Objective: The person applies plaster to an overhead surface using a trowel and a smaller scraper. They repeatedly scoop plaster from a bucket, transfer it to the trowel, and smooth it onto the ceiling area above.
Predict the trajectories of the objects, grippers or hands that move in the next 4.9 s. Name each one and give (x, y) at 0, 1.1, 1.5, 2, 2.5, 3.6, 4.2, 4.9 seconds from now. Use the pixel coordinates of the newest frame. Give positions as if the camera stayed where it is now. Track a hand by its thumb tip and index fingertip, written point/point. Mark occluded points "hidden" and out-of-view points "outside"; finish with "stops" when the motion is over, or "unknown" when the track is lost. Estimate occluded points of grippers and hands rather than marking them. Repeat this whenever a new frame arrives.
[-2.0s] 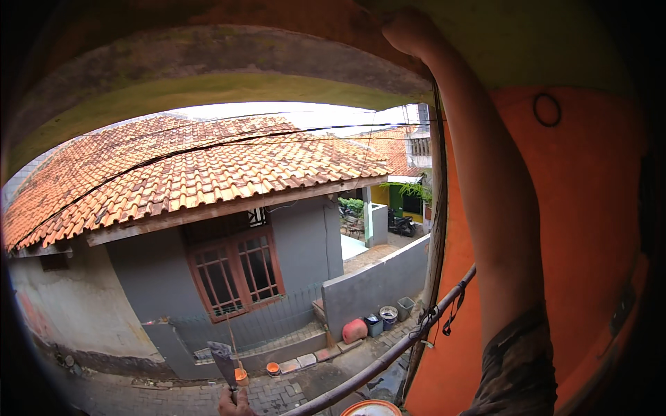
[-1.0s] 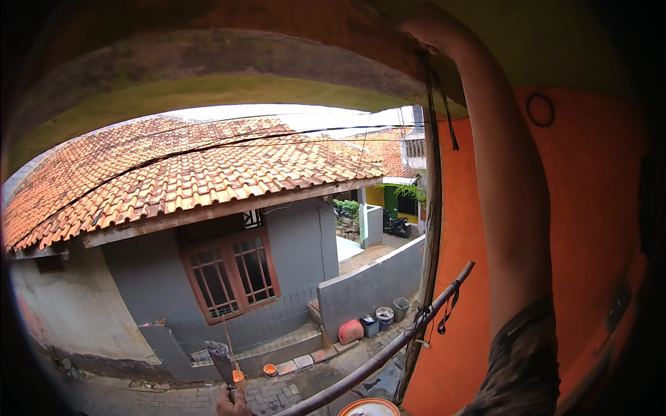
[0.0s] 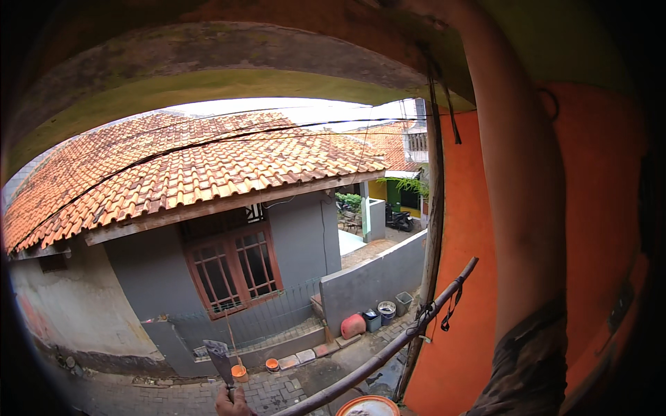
narrow putty knife: hidden hidden hidden (361, 17) (369, 33) hidden hidden hidden
right hand: outside/(407, 8) outside/(387, 0) (390, 12)/(401, 19) (380, 23)/(394, 33) (395, 36)/(397, 41) (384, 22)/(385, 24) (400, 25)/(399, 34) (400, 21)/(397, 32)

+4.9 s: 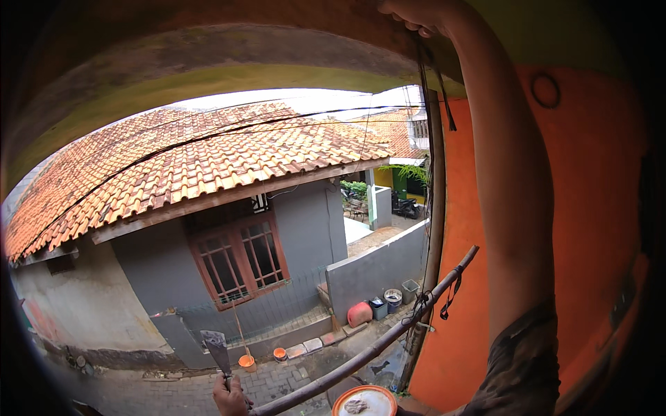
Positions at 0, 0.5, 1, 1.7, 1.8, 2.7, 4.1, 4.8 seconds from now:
narrow putty knife: hidden (364, 9) (353, 37) hidden hidden hidden hidden hidden
right hand: (383, 7)/(382, 19) (382, 13)/(374, 17) (362, 48)/(357, 45) outside/(396, 1) (360, 8)/(365, 17) (352, 11)/(360, 20) (358, 44)/(360, 44) (379, 16)/(390, 21)

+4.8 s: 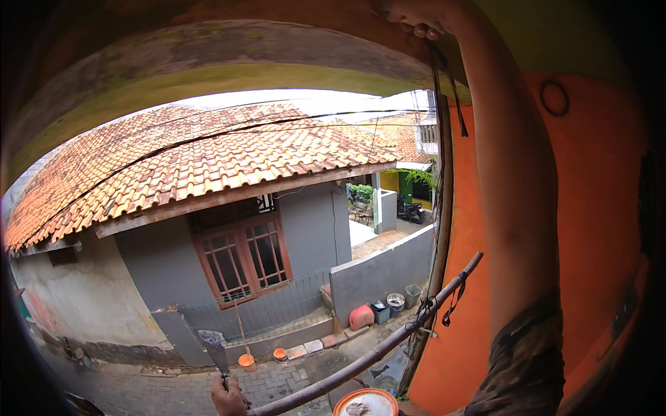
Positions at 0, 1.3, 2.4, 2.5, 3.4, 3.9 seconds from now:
narrow putty knife: hidden (403, 20) (417, 50) (406, 70) (403, 50) (401, 41)
right hand: (392, 17)/(403, 22) (413, 34)/(408, 34) (424, 50)/(418, 56) (416, 67)/(407, 73) (386, 37)/(386, 35) (419, 52)/(409, 46)

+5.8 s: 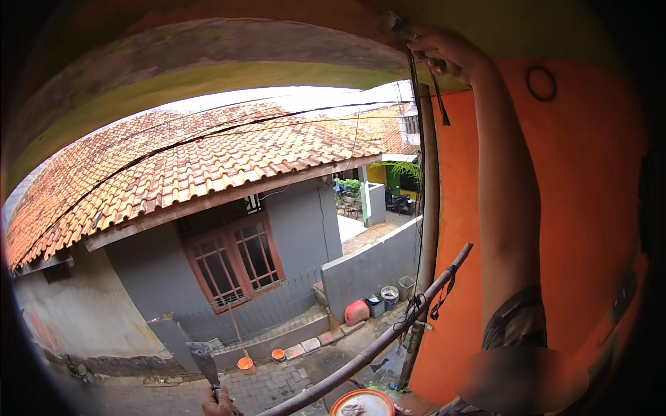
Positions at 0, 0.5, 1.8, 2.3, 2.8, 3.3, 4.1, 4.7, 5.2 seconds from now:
narrow putty knife: (408, 32) hidden hidden (370, 37) (388, 39) (364, 260) (417, 330) (439, 339) (427, 340)
right hand: (407, 41)/(405, 41) (380, 22)/(386, 24) (366, 40)/(367, 41) (363, 55)/(359, 50) (390, 67)/(385, 56) (377, 283)/(363, 259) (425, 331)/(412, 328) (443, 337)/(437, 343) (428, 337)/(426, 347)

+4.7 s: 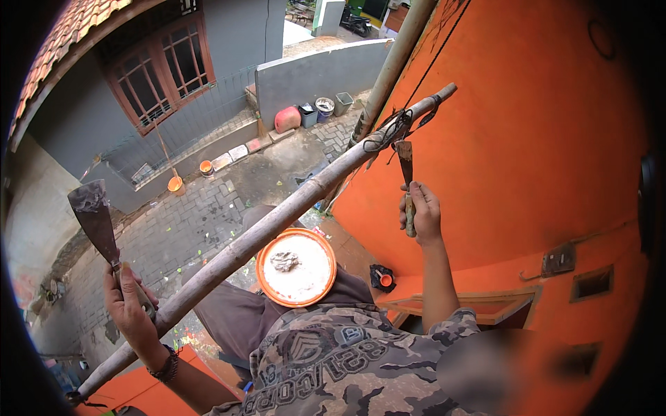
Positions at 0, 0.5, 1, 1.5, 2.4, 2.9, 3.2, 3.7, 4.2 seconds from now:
wide metal scraper: (105, 242) (104, 242) (102, 242) (141, 217) (112, 190) (102, 212) (101, 221) (110, 231) (134, 222)
narrow putty knife: (408, 183) (393, 179) (377, 193) (260, 155) (146, 142) (165, 105) (137, 124) (137, 181) (146, 167)
left hand: (121, 267)/(126, 263) (121, 267)/(121, 255) (119, 266)/(119, 252) (156, 245)/(153, 225) (122, 204)/(116, 198) (111, 229)/(119, 221) (109, 239)/(118, 230) (124, 257)/(129, 239) (150, 248)/(149, 229)
right hand: (415, 182)/(403, 188) (397, 177)/(389, 188) (383, 193)/(371, 205) (270, 156)/(253, 164) (141, 146)/(146, 149) (162, 104)/(169, 115) (152, 136)/(149, 124) (180, 201)/(153, 176) (183, 195)/(162, 167)

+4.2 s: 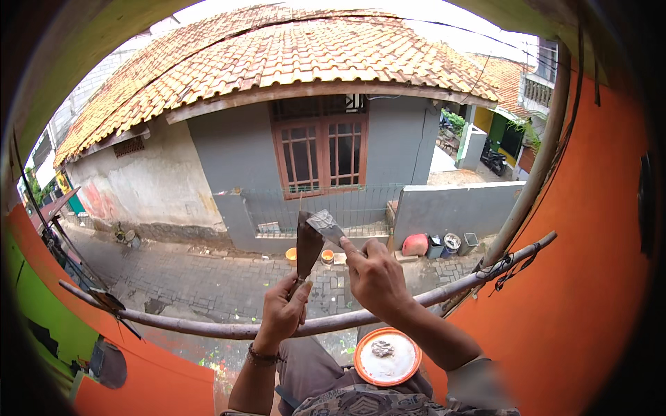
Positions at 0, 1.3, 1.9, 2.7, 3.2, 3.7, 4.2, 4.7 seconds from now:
wide metal scraper: (305, 262) (372, 285) (390, 290) (418, 367) (341, 337) (337, 321) (330, 323) (331, 313)
narrow putty knife: (335, 235) (354, 281) (370, 283) (496, 341) (443, 341) (419, 338) (428, 336) (426, 349)
left hand: (309, 283)/(311, 272) (370, 307)/(382, 308) (381, 315)/(391, 309) (396, 388)/(394, 375) (357, 356)/(351, 345) (358, 360)/(346, 352) (352, 355)/(352, 338) (346, 348)/(347, 330)
right hand: (352, 264)/(346, 241) (384, 313)/(376, 301) (399, 312)/(391, 300) (500, 340)/(493, 337) (441, 349)/(439, 344) (432, 348)/(428, 335) (436, 340)/(438, 337) (441, 348)/(439, 347)

